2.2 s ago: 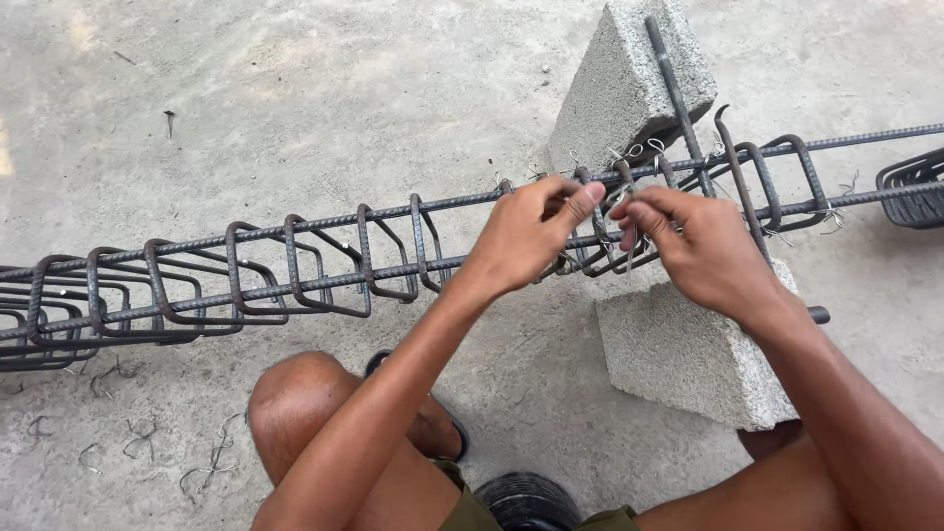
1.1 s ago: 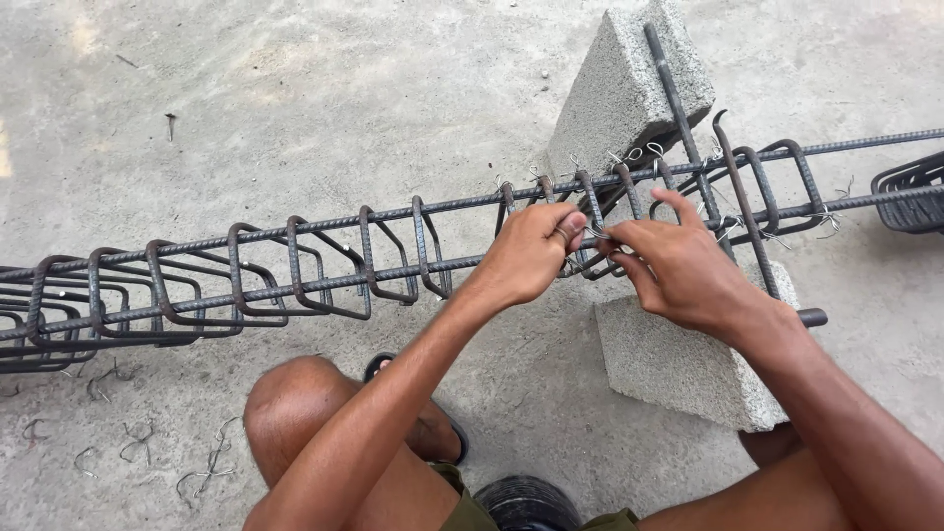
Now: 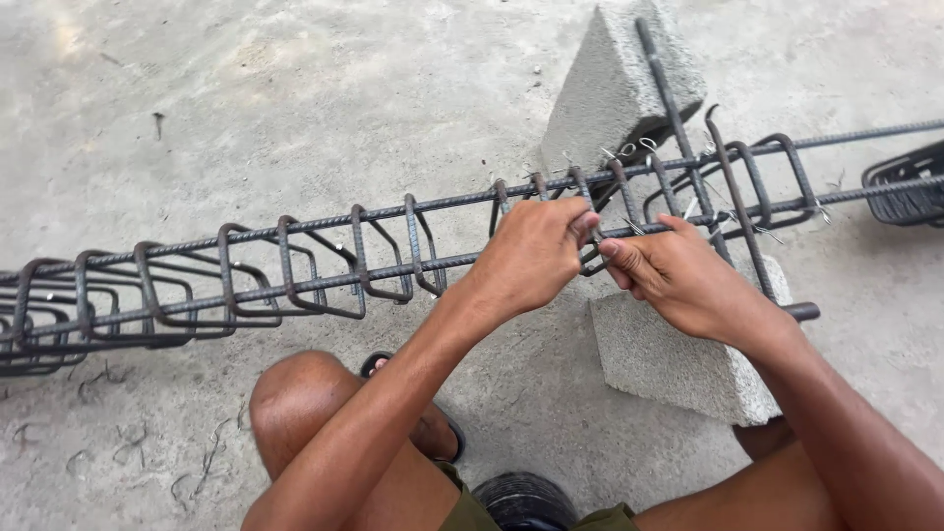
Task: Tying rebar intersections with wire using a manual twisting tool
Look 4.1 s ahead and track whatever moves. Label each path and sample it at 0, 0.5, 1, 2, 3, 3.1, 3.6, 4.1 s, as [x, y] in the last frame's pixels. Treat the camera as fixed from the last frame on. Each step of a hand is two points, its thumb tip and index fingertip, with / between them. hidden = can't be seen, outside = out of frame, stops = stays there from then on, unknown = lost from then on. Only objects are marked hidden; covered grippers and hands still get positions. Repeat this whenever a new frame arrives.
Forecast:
short piece of thin tie wire: [597, 239] [595, 240] [606, 233] [602, 258] [607, 227] [604, 228] [604, 231] [611, 238]
left hand: [590, 218]/[576, 250] [582, 228]/[587, 239] [582, 209]/[583, 235] [564, 247]/[573, 256] [599, 212]/[599, 227] [604, 210]/[595, 225] [595, 187]/[588, 211] [595, 189]/[595, 215]
right hand: [605, 240]/[633, 297] [607, 238]/[621, 295] [612, 274]/[601, 278] [610, 260]/[631, 313] [614, 216]/[632, 251] [612, 217]/[629, 246] [593, 261]/[582, 256] [604, 280]/[597, 262]

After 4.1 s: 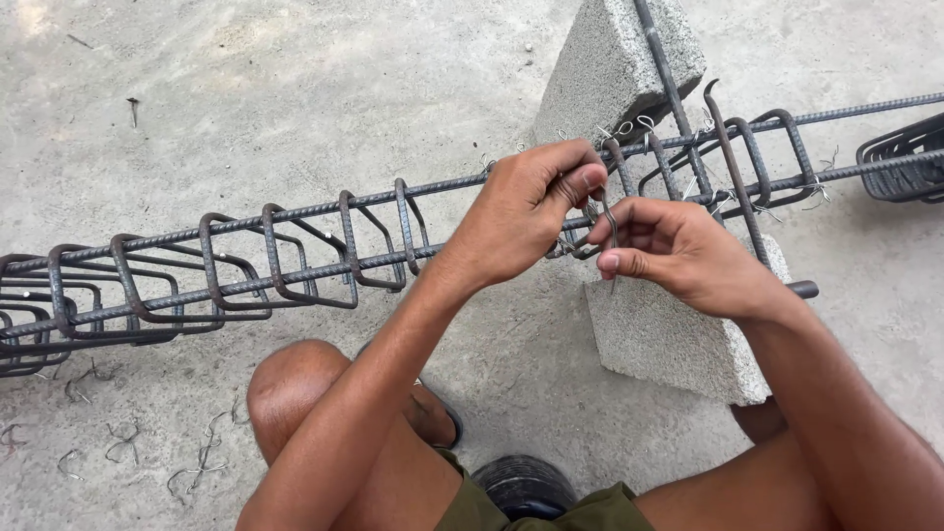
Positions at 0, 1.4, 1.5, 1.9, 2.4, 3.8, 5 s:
short piece of thin tie wire: [611, 221] [616, 226] [615, 240] [613, 270] [606, 242] [597, 285] hidden
left hand: [595, 170]/[594, 196] [614, 227]/[590, 267] [613, 232]/[586, 274] [603, 256]/[558, 304] [600, 228]/[559, 275] [590, 277]/[554, 316] [571, 240]/[532, 288]
right hand: [603, 264]/[595, 246] [621, 253]/[621, 240] [623, 257]/[624, 252] [641, 274]/[633, 276] [623, 244]/[629, 231] [618, 275]/[611, 271] [898, 202]/[893, 195]

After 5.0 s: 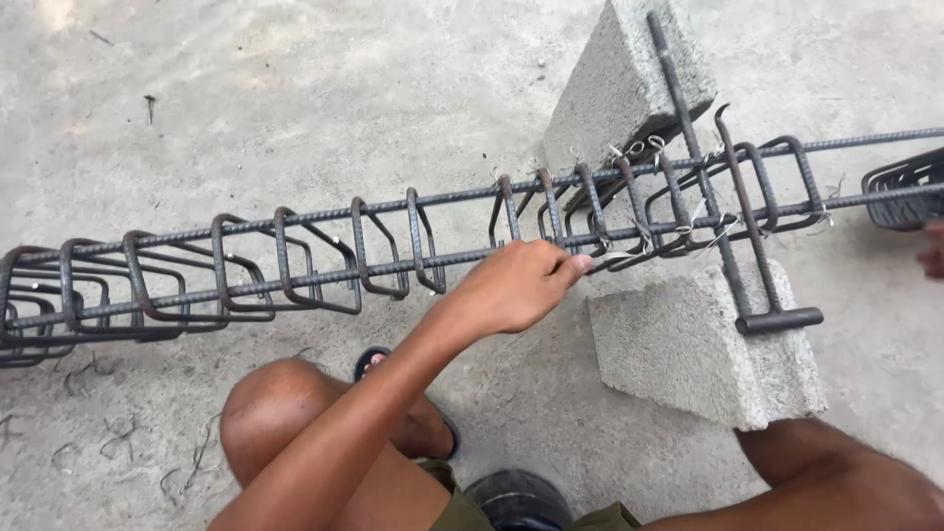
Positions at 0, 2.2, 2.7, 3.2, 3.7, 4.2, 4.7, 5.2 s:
T-handled steel hook twisting tool: [749, 220] hidden hidden [878, 220] [730, 243] [723, 237] stops
short piece of thin tie wire: hidden hidden hidden hidden [521, 165] [562, 261] [565, 270] [563, 312]
left hand: [585, 258]/[544, 303] [506, 172]/[480, 199] [506, 166]/[482, 193] [501, 162]/[479, 198] [501, 180]/[491, 214] [545, 239]/[546, 268] [544, 261]/[544, 270] [476, 217]/[459, 218]

